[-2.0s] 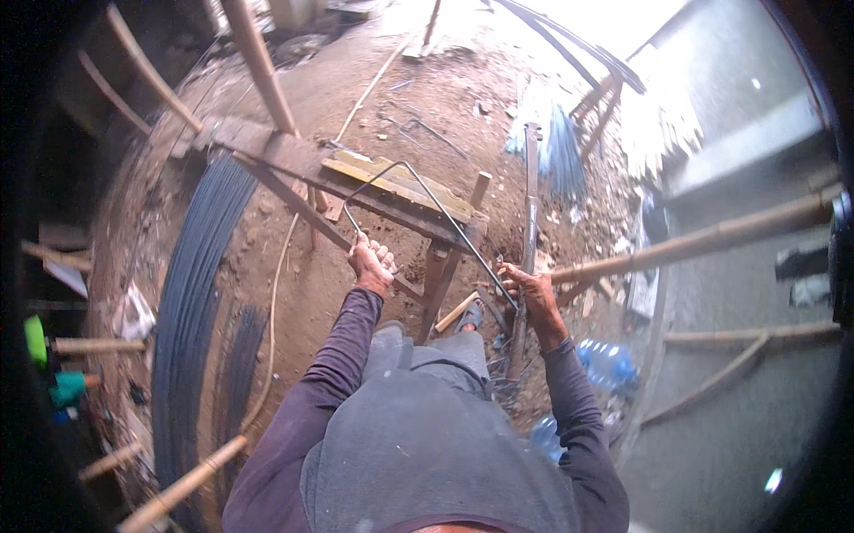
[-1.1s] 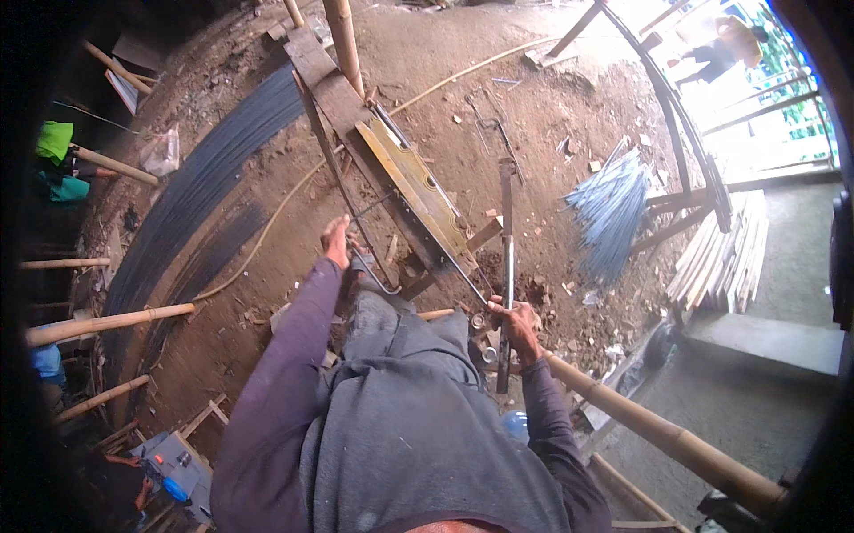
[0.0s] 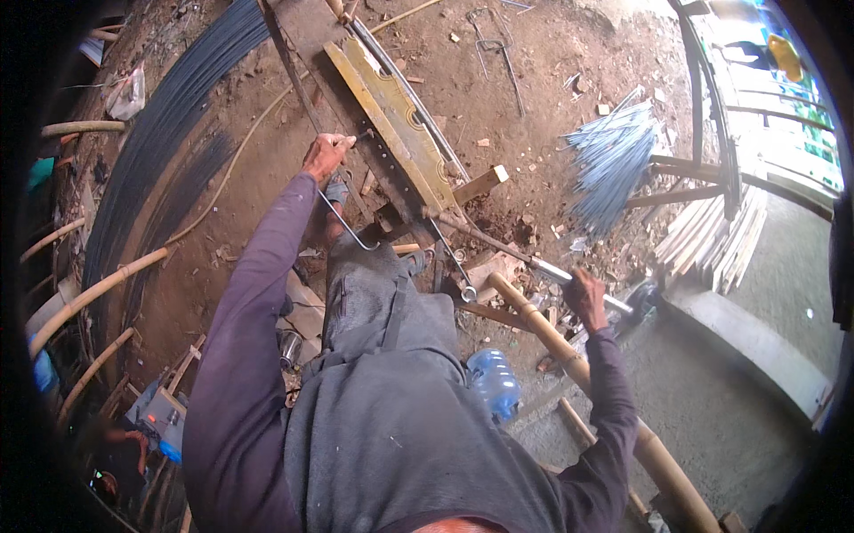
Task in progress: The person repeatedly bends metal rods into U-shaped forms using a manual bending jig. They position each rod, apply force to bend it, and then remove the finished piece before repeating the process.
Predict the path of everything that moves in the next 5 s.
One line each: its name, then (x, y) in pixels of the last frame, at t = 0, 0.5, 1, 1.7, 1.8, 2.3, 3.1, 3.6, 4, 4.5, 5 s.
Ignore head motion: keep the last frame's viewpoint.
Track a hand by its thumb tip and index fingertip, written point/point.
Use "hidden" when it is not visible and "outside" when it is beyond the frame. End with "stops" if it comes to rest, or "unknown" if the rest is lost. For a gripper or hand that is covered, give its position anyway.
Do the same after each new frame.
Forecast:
long metal bending lever: (531, 261) (538, 227) (532, 213) (522, 227) (520, 226) (498, 279) (428, 319) (429, 317) (411, 321) (420, 326) (437, 315)
metal rod bent into a stirrup: (372, 136) (369, 138) (367, 139) (360, 138) (359, 136) (364, 136) (342, 200) (342, 198) (341, 193) (347, 196) (358, 186)
left hand: (355, 140)/(348, 151) (361, 134)/(349, 151) (364, 136)/(345, 152) (354, 130)/(337, 150) (354, 128)/(334, 147) (356, 126)/(335, 140) (371, 123)/(353, 137) (349, 133)/(334, 151) (352, 130)/(343, 145) (354, 133)/(346, 148) (353, 128)/(355, 132)
right hand: (568, 281)/(573, 279) (584, 228)/(586, 225) (574, 205)/(575, 202) (565, 228)/(570, 228) (562, 229)/(568, 229) (540, 297)/(543, 301) (423, 361)/(428, 365) (424, 359)/(434, 361) (406, 363)/(408, 365) (411, 364)/(419, 367) (417, 355)/(423, 369)

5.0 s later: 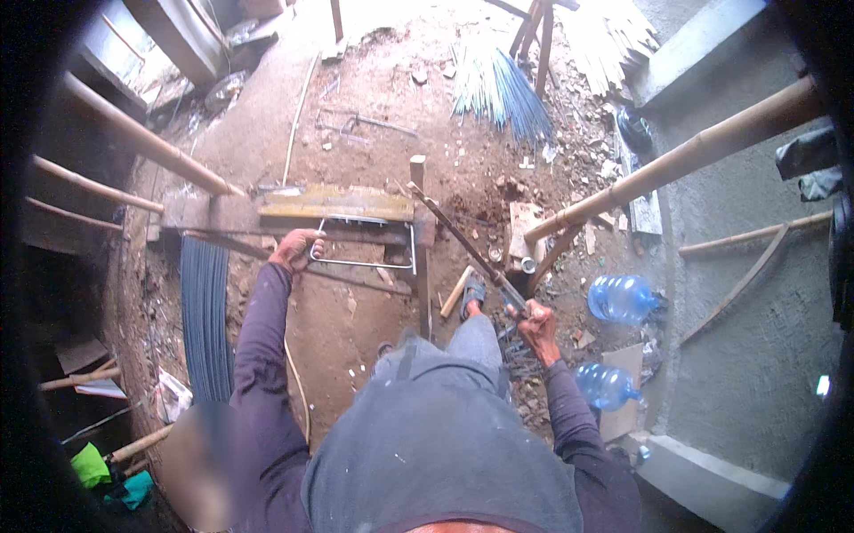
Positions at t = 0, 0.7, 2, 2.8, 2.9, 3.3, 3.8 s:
long metal bending lever: (491, 273) (479, 221) (464, 272) (428, 248) (428, 250) (433, 251) (468, 250)
metal rod bent into a stirrup: (360, 263) (404, 226) (403, 234) (375, 224) (374, 224) (376, 227) (378, 232)
left hand: (320, 234)/(323, 236) (393, 272)/(383, 266) (376, 264)/(376, 280) (346, 254)/(346, 269) stops
right hand: (512, 313)/(528, 318) (463, 284)/(461, 279) (459, 274)/(448, 277) (407, 250)/(408, 254) (406, 254)/(409, 259) (410, 258)/(409, 266) (451, 280)/(457, 285)

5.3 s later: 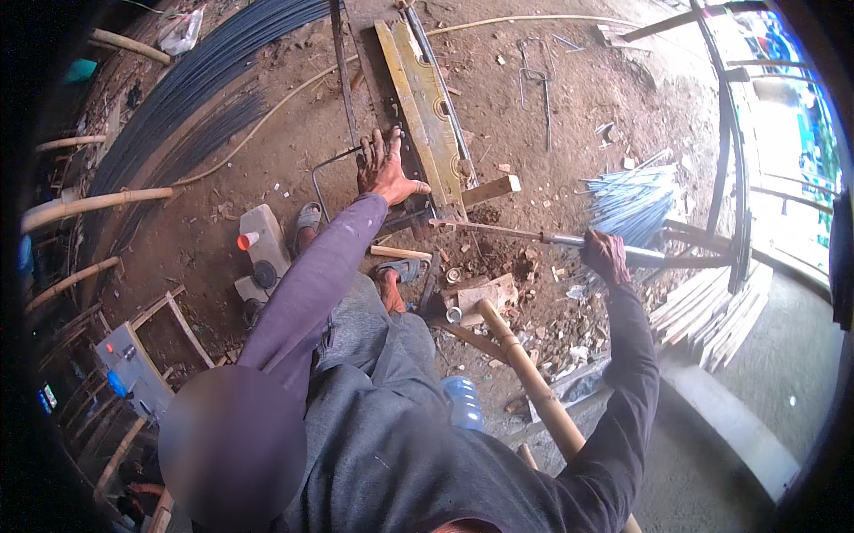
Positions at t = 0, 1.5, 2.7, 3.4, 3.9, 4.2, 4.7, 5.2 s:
long metal bending lever: (547, 237) (525, 249) (398, 309) (415, 353) (365, 366) (314, 352) (296, 345) (338, 376)
metal rod bent into a stirrup: (360, 207) (357, 212) (362, 192) (375, 163) (397, 238) (419, 312) hidden hidden
left hand: (425, 191)/(396, 127) (419, 189)/(389, 125) (437, 182)/(402, 123) (394, 109)/(391, 111) (403, 210)/(402, 212) (403, 331)/(410, 324) (356, 352)/(360, 342) (479, 206)/(455, 200)
right hand: (586, 244)/(590, 242) (564, 250)/(569, 258) (383, 338)/(386, 345) (389, 384)/(394, 386) (330, 378)/(330, 387) (288, 350)/(285, 350) (264, 357)/(259, 350) (309, 384)/(306, 390)

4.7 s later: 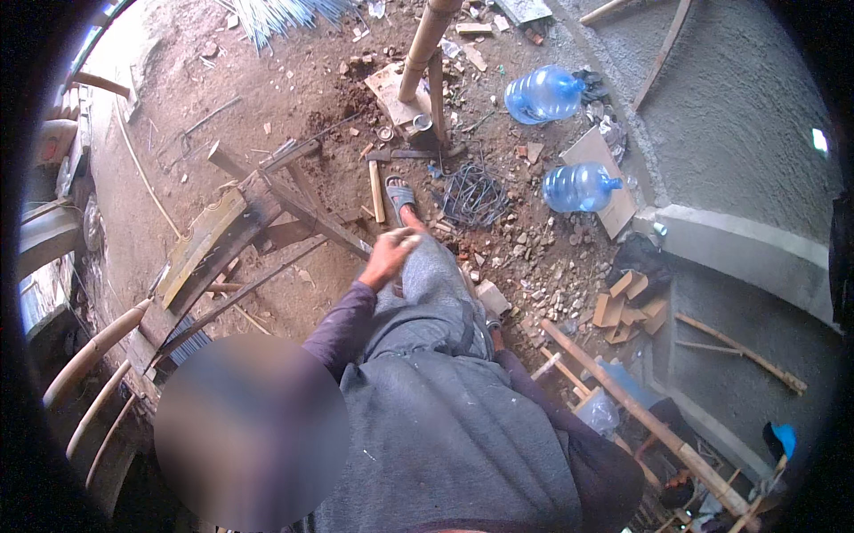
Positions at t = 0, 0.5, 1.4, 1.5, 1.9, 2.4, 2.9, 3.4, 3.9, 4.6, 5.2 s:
long metal bending lever: (470, 289) (494, 241) (472, 207) (460, 206) (454, 231) (476, 279) (465, 268) (458, 266) (462, 259) (374, 143) (275, 94)
long thin metal rod: hidden hidden (199, 235) (222, 257) (209, 271) (200, 272) (205, 267) (207, 264) (214, 261) (227, 267) (243, 287)
left hand: (417, 238)/(415, 233) (272, 153)/(281, 172) (121, 305)/(131, 286) (142, 315)/(150, 301) (171, 321)/(173, 325) (164, 324)/(163, 324) (173, 319)/(172, 318) (179, 311)/(177, 312) (168, 308)/(174, 304) (176, 307)/(177, 317) (181, 327)/(184, 326)
right hand: (486, 325)/(483, 330) (505, 274)/(515, 277) (480, 234)/(493, 232) (468, 236)/(481, 237) (475, 258)/(482, 256) (487, 307)/(497, 306) (477, 300)/(487, 300) (477, 298)/(489, 298) (475, 300)/(488, 305) (416, 151)/(412, 144) (256, 56)/(255, 55)

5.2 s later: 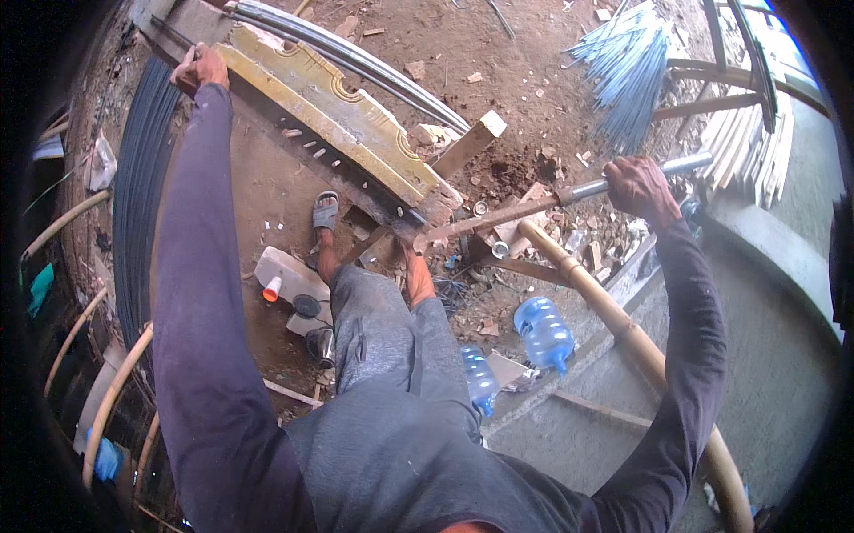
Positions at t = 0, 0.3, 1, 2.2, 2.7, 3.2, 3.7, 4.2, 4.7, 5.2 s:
long metal bending lever: (560, 197) (553, 172) (550, 180) (492, 284) (421, 313) (443, 300) (444, 333) (438, 339) (456, 337) (476, 323)
long thin metal rod: (278, 120) (271, 116) (270, 116) (284, 86) (289, 72) (286, 67) (283, 56) (263, 38) (260, 58) outside
left hand: (201, 51)/(203, 52) (198, 56)/(203, 52) (198, 51)/(204, 46) (212, 38)/(210, 43) (214, 38)/(217, 34) (219, 21)/(219, 24) (215, 9)/(218, 13) (209, 18)/(210, 13) (226, 35)/(225, 30) unknown
right hand: (614, 174)/(617, 177) (605, 145)/(608, 147) (593, 161)/(594, 159) (514, 299)/(519, 311) (426, 345)/(427, 355) (444, 336)/(452, 338) (414, 357)/(420, 367) (410, 364)/(417, 372) (442, 372)/(453, 378) (454, 356)/(464, 363)

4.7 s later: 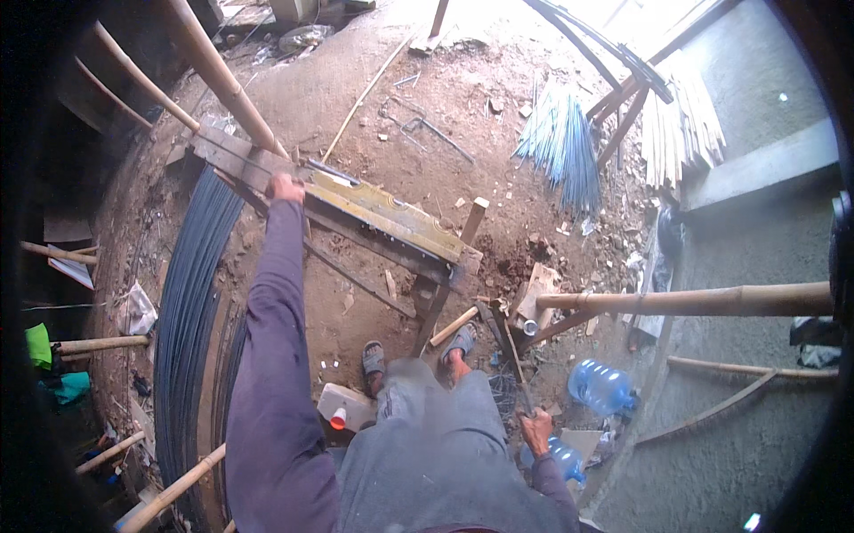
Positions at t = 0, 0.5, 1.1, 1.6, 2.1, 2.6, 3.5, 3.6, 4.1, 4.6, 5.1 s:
long metal bending lever: (518, 380) (529, 364) (563, 376) (589, 384) (635, 393) (592, 319) (582, 300) (581, 290) (575, 294) (547, 244) (521, 212)
long thin metal rod: (320, 203) (449, 215) (536, 294) (513, 298) (513, 299) (503, 292) (478, 282) stops
left hand: (294, 184)/(292, 180) (462, 89)/(495, 72) (544, 310)/(557, 302) (534, 321)/(540, 314) (534, 320)/(541, 313) (539, 316)/(539, 313) (506, 303)/(501, 296) (432, 263)/(405, 256) (396, 236)/(363, 231) stops
right hand: (518, 413)/(529, 417) (522, 399)/(533, 404) (556, 411)/(566, 414) (581, 396)/(590, 401) (610, 425)/(614, 433) (589, 345)/(593, 345) (574, 320)/(573, 325) (571, 314)/(571, 322) (567, 312)/(571, 317) (567, 240)/(573, 237) (538, 190)/(538, 188)

